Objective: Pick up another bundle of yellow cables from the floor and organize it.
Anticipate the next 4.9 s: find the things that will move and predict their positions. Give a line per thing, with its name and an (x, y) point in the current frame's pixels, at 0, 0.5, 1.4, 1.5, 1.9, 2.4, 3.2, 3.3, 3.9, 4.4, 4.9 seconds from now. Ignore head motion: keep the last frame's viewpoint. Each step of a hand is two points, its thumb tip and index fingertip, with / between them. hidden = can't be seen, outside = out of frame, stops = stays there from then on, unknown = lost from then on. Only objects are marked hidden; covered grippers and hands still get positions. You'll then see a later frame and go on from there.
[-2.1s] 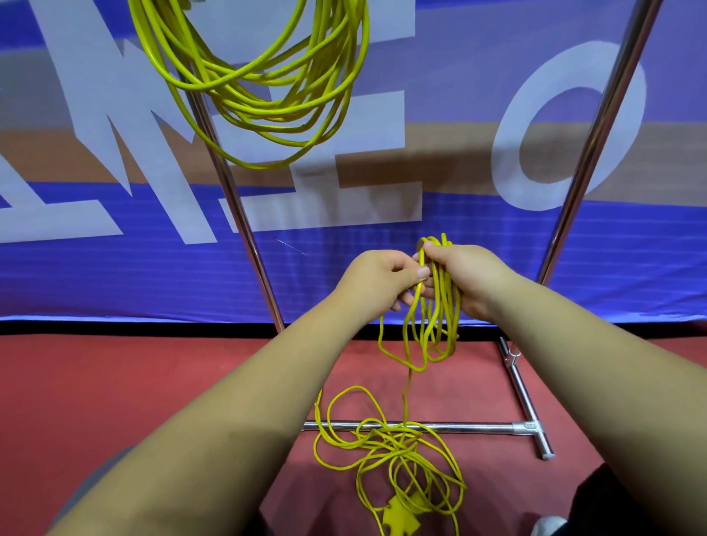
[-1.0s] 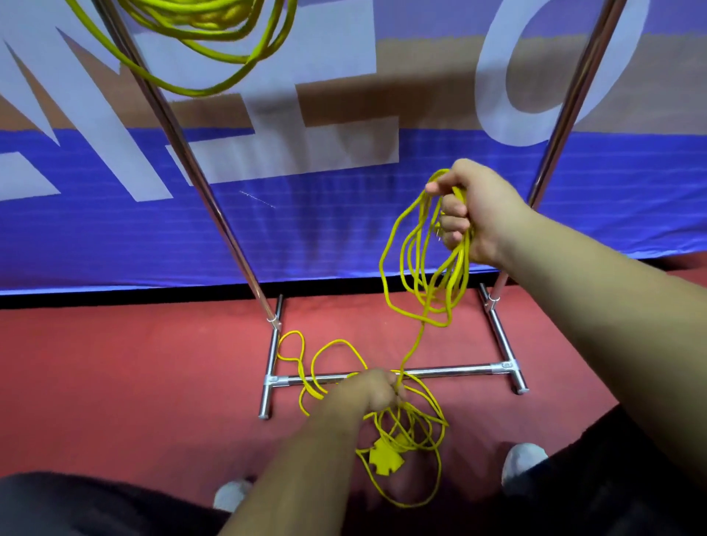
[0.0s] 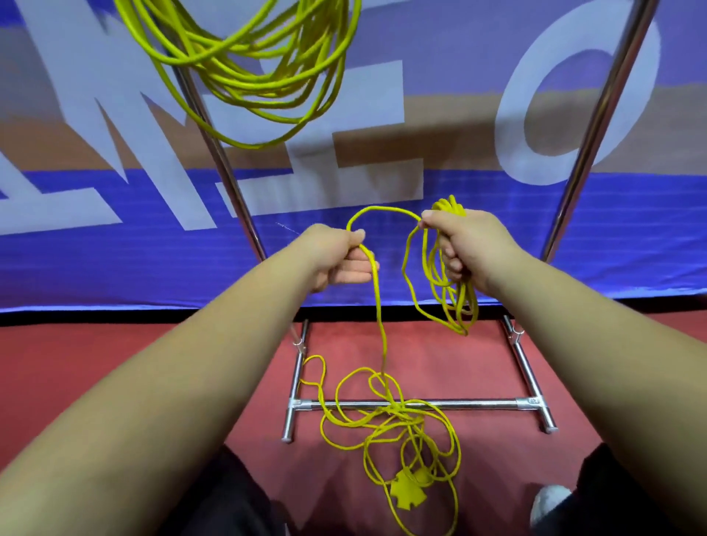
yellow extension cord with multi-outlet end: (451, 287) (416, 306) (441, 313) (440, 314) (445, 318) (452, 312) (469, 278) (468, 278) (460, 281) (452, 281) (445, 280)
left hand: (364, 235)/(366, 251) (372, 211)/(380, 231) (369, 235)/(377, 237) (380, 234)/(382, 243) (395, 247)/(381, 259) (376, 236)/(359, 240) (444, 278)/(453, 292) (443, 265)/(440, 276) (436, 317)/(453, 310) (472, 319)/(455, 300) (463, 296)/(454, 312)
right hand: (426, 215)/(420, 230) (386, 236)/(379, 261) (395, 234)/(401, 259) (395, 233)/(400, 260) (398, 239)/(410, 262) (409, 233)/(420, 253) (449, 195)/(442, 216) (446, 202)/(439, 221) (449, 200)/(443, 216) (449, 198)/(450, 209) (428, 214)/(431, 222)

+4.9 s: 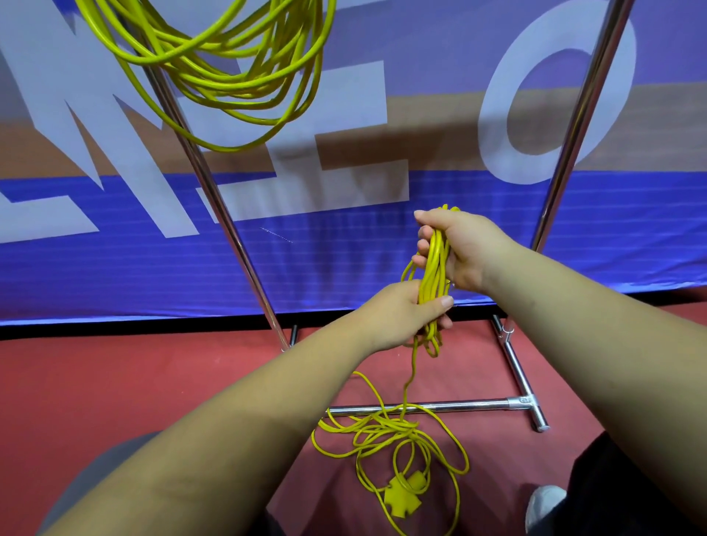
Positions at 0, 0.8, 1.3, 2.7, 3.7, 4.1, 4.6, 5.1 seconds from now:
yellow extension cord with multi-outlet end: (433, 283) (450, 302) (463, 303) (384, 304) (405, 306) (408, 298) (406, 301) (392, 315)
left hand: (452, 298)/(443, 315) (412, 438)/(415, 433) (385, 352)/(380, 358) (322, 243)/(333, 241) (340, 363)/(337, 356) (360, 331)/(347, 328) (264, 216)/(272, 240) (285, 313)/(270, 298)
right hand: (414, 215)/(417, 224) (437, 219)/(442, 230) (441, 223)/(446, 231) (366, 249)/(362, 254) (429, 224)/(426, 226) (434, 210)/(422, 219) (428, 223)/(422, 231) (413, 240)/(414, 237)

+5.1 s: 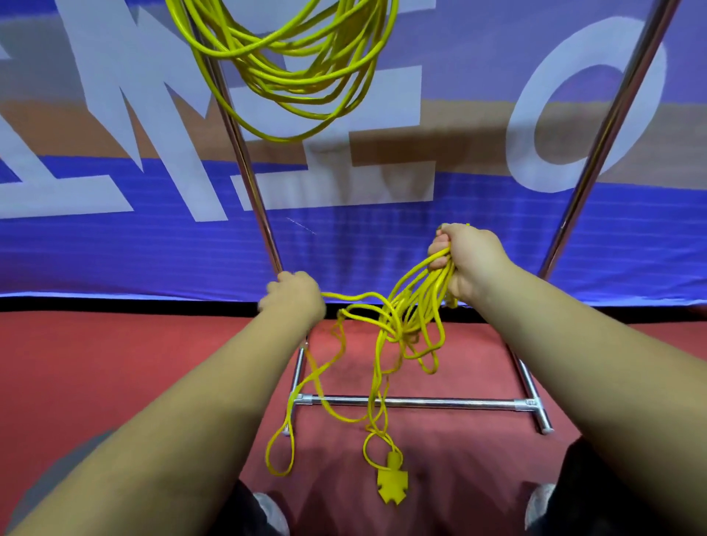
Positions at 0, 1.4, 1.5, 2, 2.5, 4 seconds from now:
yellow extension cord with multi-outlet end: (414, 307) (462, 286) (463, 287) (450, 283) (464, 290) (435, 316)
left hand: (311, 298)/(296, 284) (361, 313)/(387, 310) (365, 309)/(400, 302) (371, 362)/(358, 370) (352, 363)/(346, 363) (379, 249)/(387, 262)
right hand: (440, 237)/(442, 234) (456, 201)/(449, 214) (458, 195)/(449, 215) (457, 214)/(447, 210) (459, 215)/(435, 219) (412, 243)/(409, 260)

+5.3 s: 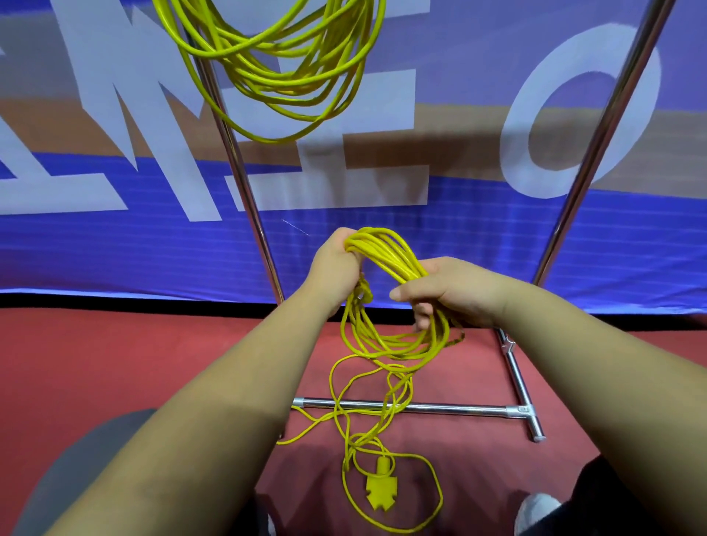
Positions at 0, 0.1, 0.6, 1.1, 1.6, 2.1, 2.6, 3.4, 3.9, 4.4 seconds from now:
yellow extension cord with multi-outlet end: (395, 315) (399, 319) (453, 337) (460, 359) (463, 347) (457, 305) (438, 309) (410, 301) (412, 289) (442, 271)
left hand: (358, 251)/(366, 246) (359, 253)/(365, 254) (372, 420)/(381, 397) (367, 460)/(369, 455) (361, 346)/(371, 343) (367, 251)/(399, 235) (347, 238)/(379, 222) (338, 294)/(350, 295) (384, 332)/(380, 321) (283, 337)/(284, 333)
right hand: (391, 299)/(411, 292) (390, 289)/(411, 284) (432, 302)/(442, 298) (438, 321)/(450, 317) (438, 302)/(453, 309) (456, 267)/(463, 276) (423, 273)/(438, 276) (403, 248)/(408, 260) (418, 225)/(423, 241) (457, 207)/(468, 220)

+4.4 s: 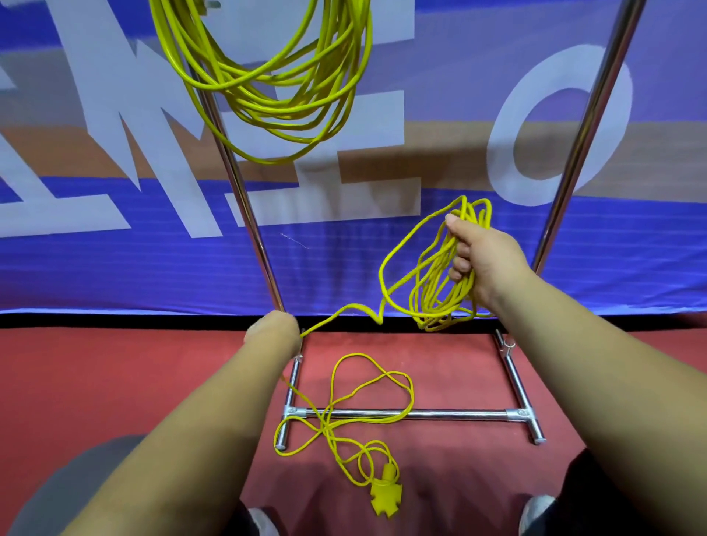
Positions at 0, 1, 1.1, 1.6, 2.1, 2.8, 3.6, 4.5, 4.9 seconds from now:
yellow extension cord with multi-outlet end: (435, 279) (412, 297) (414, 299) (411, 301) (452, 320) (441, 316) (410, 323) (413, 290) (398, 307)
left hand: (285, 348)/(285, 344) (400, 390)/(391, 378) (382, 382)/(365, 387) (383, 353)/(387, 360) (343, 286)/(340, 296) (378, 209)/(395, 232) (337, 242)/(350, 243) (381, 320)/(395, 322) (372, 277)/(374, 264)
right hand: (446, 218)/(458, 230) (414, 225)/(422, 246) (413, 228)/(423, 248) (407, 234)/(411, 249) (432, 263)/(440, 270) (427, 272)/(426, 276) (392, 282)/(388, 285) (409, 232)/(419, 242) (402, 261)/(395, 265)

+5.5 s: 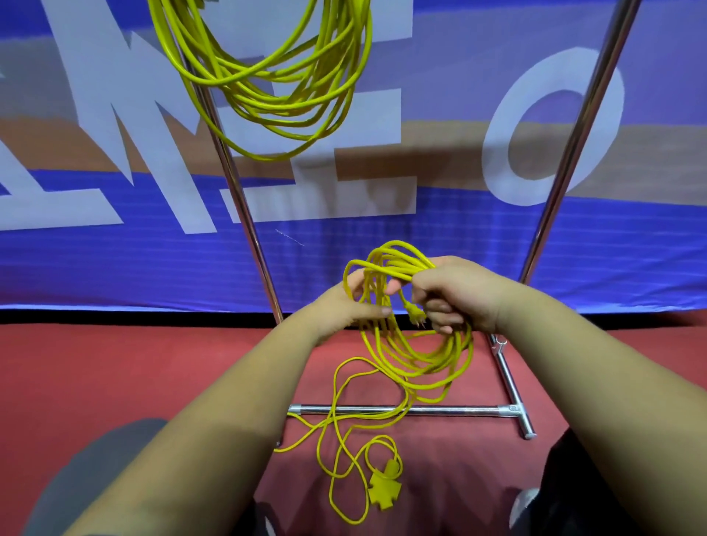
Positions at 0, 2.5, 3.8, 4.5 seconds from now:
yellow extension cord with multi-outlet end: (409, 323) (482, 340) (379, 320) (415, 295)
left hand: (390, 312)/(389, 289) (357, 354)/(359, 350) (334, 230)/(349, 240) (378, 309)/(371, 316)
right hand: (418, 298)/(392, 299) (455, 294)/(459, 293) (371, 282)/(361, 289) (407, 242)/(398, 247)

